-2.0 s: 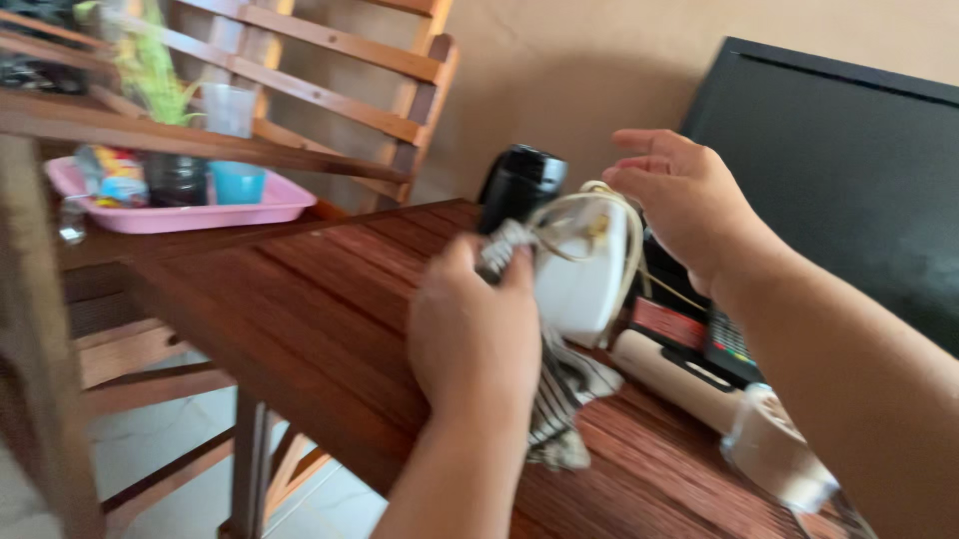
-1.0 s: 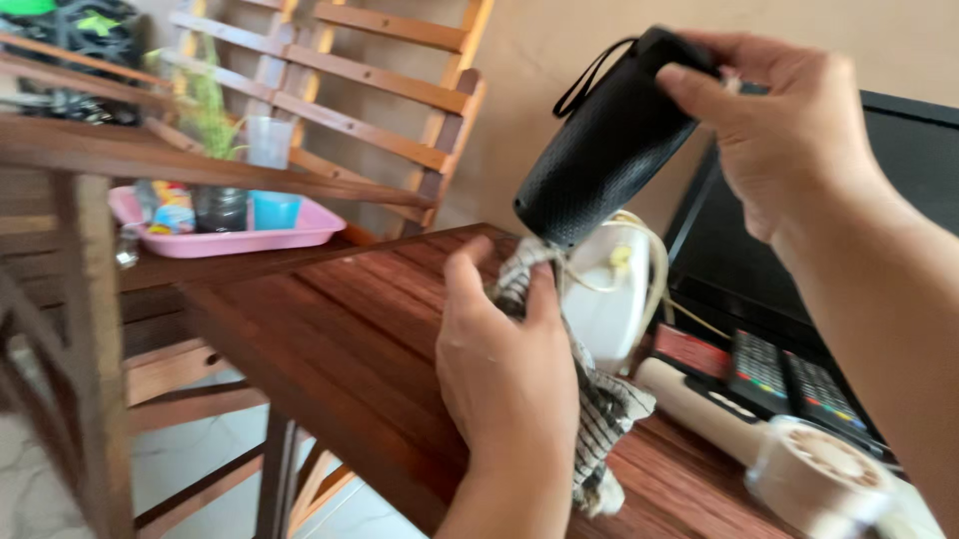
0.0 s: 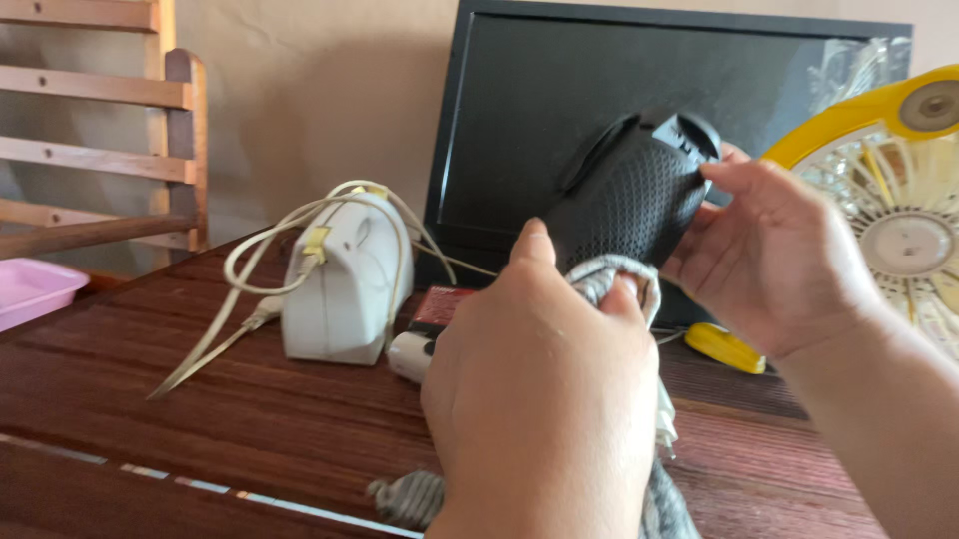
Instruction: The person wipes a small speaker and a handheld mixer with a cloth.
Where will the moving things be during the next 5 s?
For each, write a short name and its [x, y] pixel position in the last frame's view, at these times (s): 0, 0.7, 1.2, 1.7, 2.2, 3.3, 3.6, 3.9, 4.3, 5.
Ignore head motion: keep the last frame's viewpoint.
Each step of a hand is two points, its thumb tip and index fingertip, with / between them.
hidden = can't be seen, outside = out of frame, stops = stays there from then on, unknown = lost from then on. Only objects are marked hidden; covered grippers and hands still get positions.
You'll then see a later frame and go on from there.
black cylindrical speaker: [632, 210] [637, 249] [667, 252] [801, 274] [729, 208] [747, 235] [739, 229] [745, 221] [766, 204] [731, 255]
grey checked cloth: [637, 322] [652, 338] [699, 343] [793, 250] [909, 292] [827, 341] [822, 334] [620, 422] [597, 408] [547, 330]
left hand: [619, 282]/[524, 244] [658, 348]/[554, 285] [698, 359]/[596, 263] [807, 225]/[746, 235] [925, 302]/[937, 283] [798, 346]/[786, 295] [815, 366]/[779, 285] [902, 333]/[883, 294] [849, 322]/[831, 283] [737, 200]/[726, 161]
right hand: [721, 161]/[695, 154] [723, 193]/[682, 196] [736, 189]/[669, 197] [759, 184]/[668, 186] [765, 172]/[673, 173] [741, 209]/[661, 205] [741, 212]/[665, 208] [738, 213]/[666, 209] [738, 205]/[664, 204] [747, 196]/[693, 201]

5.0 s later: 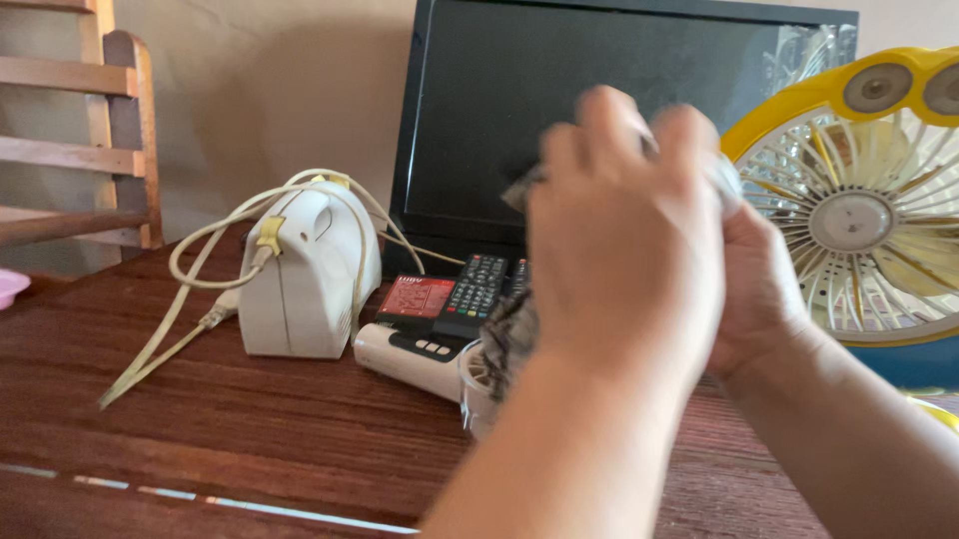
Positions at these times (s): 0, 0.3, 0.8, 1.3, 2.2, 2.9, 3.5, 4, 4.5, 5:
black cylindrical speaker: [688, 241] [678, 261] [730, 188] [670, 180] [746, 278] [619, 250] [632, 202] [599, 246] [606, 235] [643, 257]
grey checked cloth: [512, 322] [612, 277] [731, 266] [553, 392] [519, 260] [567, 197] [635, 68] [537, 222] [497, 167] [391, 368]
left hand: [693, 188]/[681, 149] [649, 250]/[565, 222] [793, 299]/[671, 204] [799, 314]/[697, 229] [733, 146]/[704, 89] [637, 87]/[621, 73] [606, 38]/[599, 26] [535, 218]/[554, 182] [512, 188]/[530, 157] [638, 175]/[642, 166]
right hand: [705, 184]/[655, 189] [722, 184]/[652, 184] [794, 182]/[712, 174] [639, 349]/[645, 314] [776, 177]/[717, 175] [579, 268]/[609, 163] [555, 271]/[671, 128] [540, 295]/[627, 180] [542, 289]/[632, 173] [559, 281]/[603, 190]

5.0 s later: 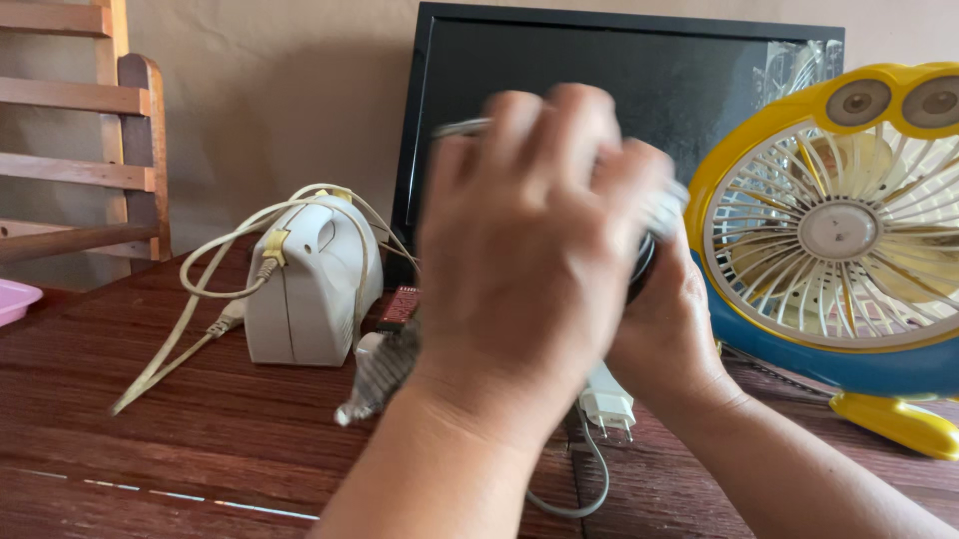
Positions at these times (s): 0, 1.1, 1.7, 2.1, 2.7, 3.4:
black cylindrical speaker: [638, 262] [575, 255] [572, 252] [611, 213] [655, 173] [655, 287]
grey checked cloth: [393, 367] [534, 167] [469, 310] [534, 284] [695, 284] [622, 159]
left hand: [627, 181]/[630, 173] [521, 144]/[553, 141] [576, 157]/[571, 145] [577, 157]/[566, 143] [652, 237]/[672, 220] [627, 149]/[625, 137]
right hand: [558, 286]/[598, 197] [549, 313]/[603, 189] [535, 293]/[594, 184] [550, 292]/[597, 194] [688, 182]/[605, 197] [673, 196]/[609, 198]

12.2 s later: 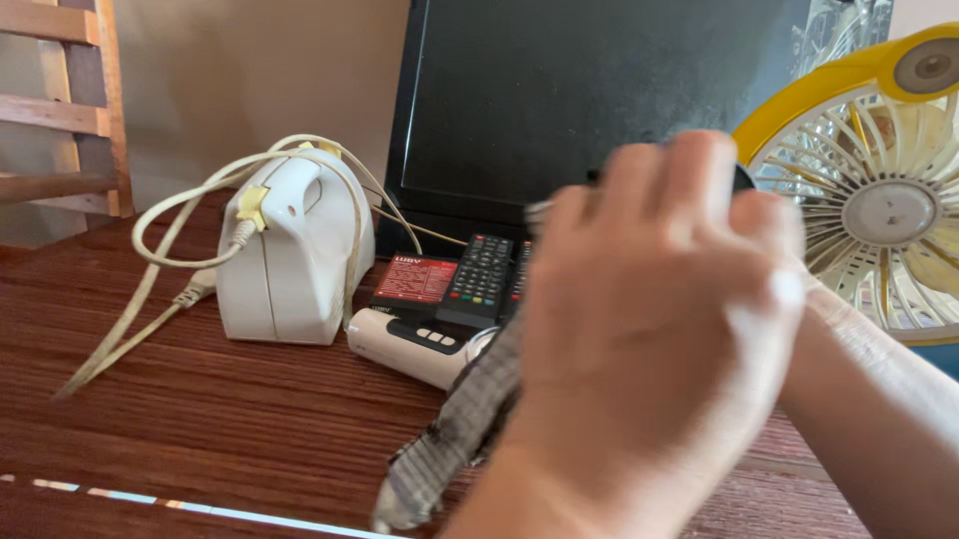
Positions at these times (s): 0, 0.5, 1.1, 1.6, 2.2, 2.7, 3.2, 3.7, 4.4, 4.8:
black cylindrical speaker: hidden [698, 210] [738, 198] [716, 149] [695, 187] [679, 179] [758, 99] outside [724, 31] outside
grey checked cloth: [468, 412] [641, 161] [703, 83] [532, 191] [614, 185] [554, 202] [603, 197] [768, 206] [674, 250] [642, 174]
left hand: [775, 254]/[724, 237] [630, 162]/[626, 145] [687, 119]/[664, 83] outside [695, 34]/[698, 18] [681, 3]/[679, 6] outside/[674, 18] outside/[716, 19] [610, 79]/[638, 82] outside/[616, 7]

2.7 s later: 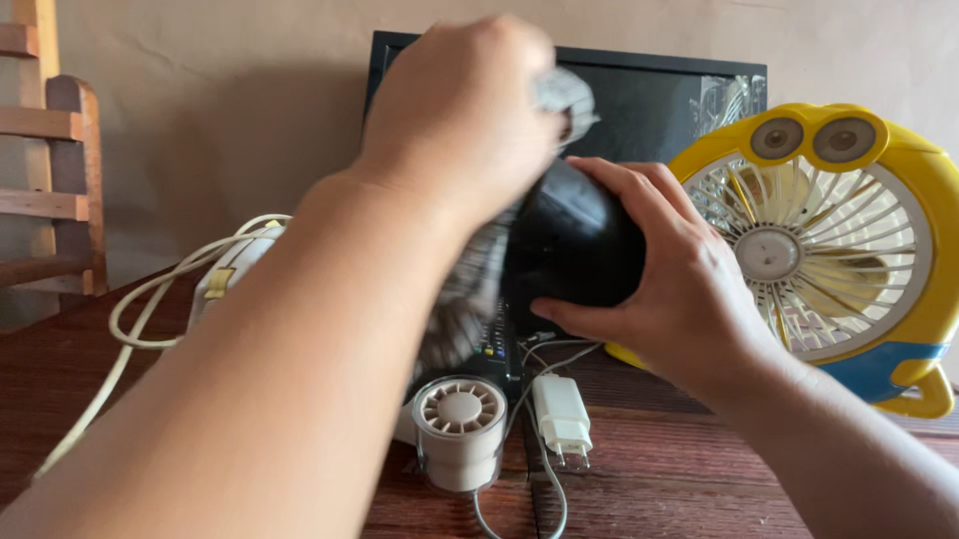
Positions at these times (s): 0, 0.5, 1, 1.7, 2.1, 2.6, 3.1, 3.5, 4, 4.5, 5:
black cylindrical speaker: [577, 240] [621, 180] [681, 100] [590, 132] [593, 107] [593, 111] [607, 142] [578, 173] [548, 165] [528, 163] [600, 166]
grey checked cloth: [482, 262] [521, 255] [639, 259] [585, 296] [552, 235] [584, 365] [552, 345] [685, 225] [578, 171] [525, 260] [513, 267]
left hand: [560, 111]/[561, 111] [528, 93]/[560, 119] [608, 110]/[585, 123] [517, 164]/[544, 163] [495, 109]/[518, 110] [533, 197]/[574, 206] [521, 192]/[538, 205] [695, 264]/[739, 205] [674, 241]/[693, 220] [700, 240]/[687, 226] [705, 204]/[678, 213]
right hand: [553, 314]/[584, 174] [563, 247]/[602, 137] [664, 71]/[642, 92] [541, 172]/[660, 33] [549, 156]/outside [540, 163]/outside [549, 152]/[657, 15] [643, 169]/[589, 153] [636, 212]/[581, 220] [649, 195]/[587, 205] [648, 191]/[584, 198]

